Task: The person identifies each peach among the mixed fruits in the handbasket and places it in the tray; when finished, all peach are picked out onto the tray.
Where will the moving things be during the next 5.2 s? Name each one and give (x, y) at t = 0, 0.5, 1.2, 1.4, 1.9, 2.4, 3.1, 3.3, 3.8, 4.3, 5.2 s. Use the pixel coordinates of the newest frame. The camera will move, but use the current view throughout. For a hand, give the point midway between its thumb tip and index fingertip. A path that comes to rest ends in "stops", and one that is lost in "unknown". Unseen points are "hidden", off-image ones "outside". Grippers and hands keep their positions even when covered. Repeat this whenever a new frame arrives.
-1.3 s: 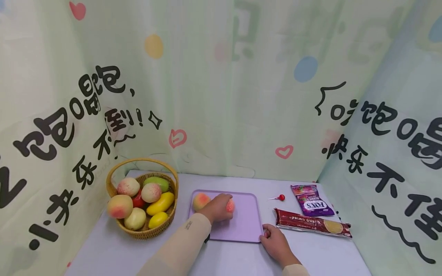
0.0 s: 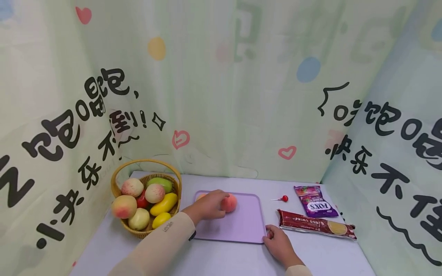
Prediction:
left hand: (233, 202) (233, 205) (231, 202) (227, 198) (219, 191) (208, 187) (193, 185) (188, 184) (175, 185) (167, 187) (153, 190)

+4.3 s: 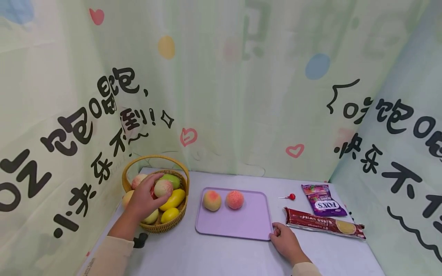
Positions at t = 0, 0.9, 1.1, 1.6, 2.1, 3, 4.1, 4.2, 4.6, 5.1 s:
yellow peach with red blush: (129, 199) (129, 199) (129, 199) (129, 199) (138, 199) (140, 199) (144, 193) (146, 192) (154, 189) (168, 188)
left hand: (175, 183) (161, 186) (160, 187) (157, 188) (154, 190) (152, 196) (155, 189) (157, 188) (166, 186) (178, 185)

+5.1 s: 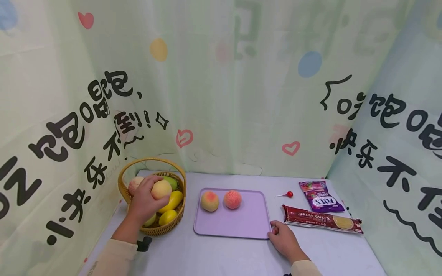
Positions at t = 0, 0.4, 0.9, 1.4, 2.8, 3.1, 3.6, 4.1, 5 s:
yellow peach with red blush: (160, 190) (171, 189) (185, 188) (197, 187) (229, 189) (236, 190) (244, 191) (250, 193) (259, 201)
left hand: (174, 186) (184, 186) (198, 184) (210, 184) (240, 188) (246, 188) (254, 190) (260, 193) (268, 202)

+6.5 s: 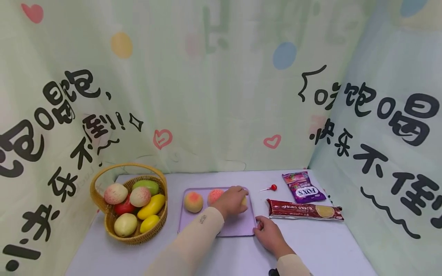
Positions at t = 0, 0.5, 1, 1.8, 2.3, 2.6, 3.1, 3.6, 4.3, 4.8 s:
left hand: (253, 199) (247, 201) (245, 208) (236, 202) (222, 197) (209, 191) (188, 183) (169, 183) (158, 183) (156, 187)

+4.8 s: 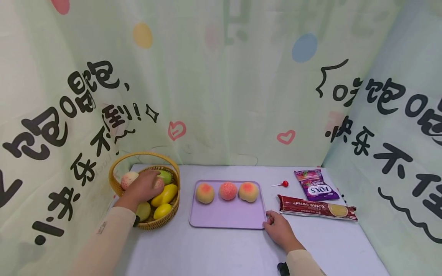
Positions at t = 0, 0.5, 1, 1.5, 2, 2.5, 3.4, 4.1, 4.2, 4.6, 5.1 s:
cream and pink peach: (157, 184) (157, 184) (157, 185) (156, 184) (153, 182) (151, 182) (160, 184) (177, 193) (180, 195) (185, 198) (193, 202)
left hand: (169, 177) (169, 181) (169, 184) (168, 184) (166, 180) (164, 180) (175, 182) (191, 191) (193, 192) (199, 195) (206, 200)

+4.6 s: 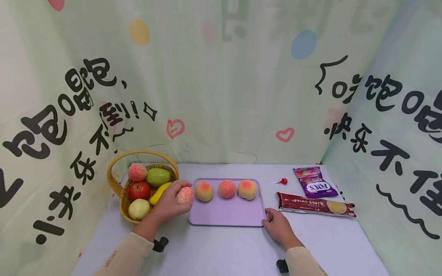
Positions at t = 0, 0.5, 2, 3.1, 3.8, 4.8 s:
cream and pink peach: (184, 196) (192, 200) (206, 206) (209, 211) stops
left hand: (199, 193) (205, 198) (218, 204) (221, 209) (221, 208) (214, 202)

